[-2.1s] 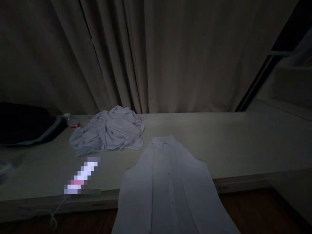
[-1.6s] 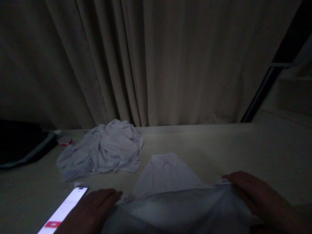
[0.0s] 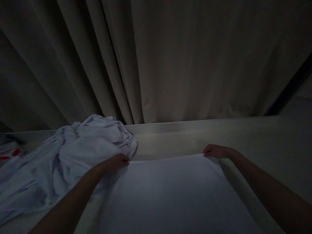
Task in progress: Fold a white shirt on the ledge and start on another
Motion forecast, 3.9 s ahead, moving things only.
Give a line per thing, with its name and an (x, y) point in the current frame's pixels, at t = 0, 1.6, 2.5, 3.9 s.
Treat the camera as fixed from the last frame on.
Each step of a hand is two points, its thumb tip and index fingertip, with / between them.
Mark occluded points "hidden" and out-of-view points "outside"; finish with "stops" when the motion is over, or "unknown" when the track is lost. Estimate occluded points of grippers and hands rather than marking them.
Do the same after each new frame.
white collared button-up shirt: (173, 198) outside outside (182, 219)
right hand: (206, 157)/(207, 161) outside (261, 232)/(252, 208) (208, 153)/(207, 155)

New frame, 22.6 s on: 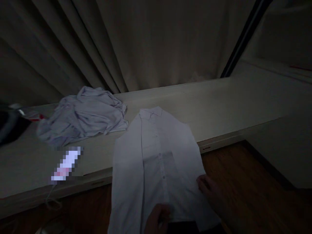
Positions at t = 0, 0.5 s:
left hand: (167, 219)/(168, 218) outside
right hand: (198, 181)/(197, 184) outside

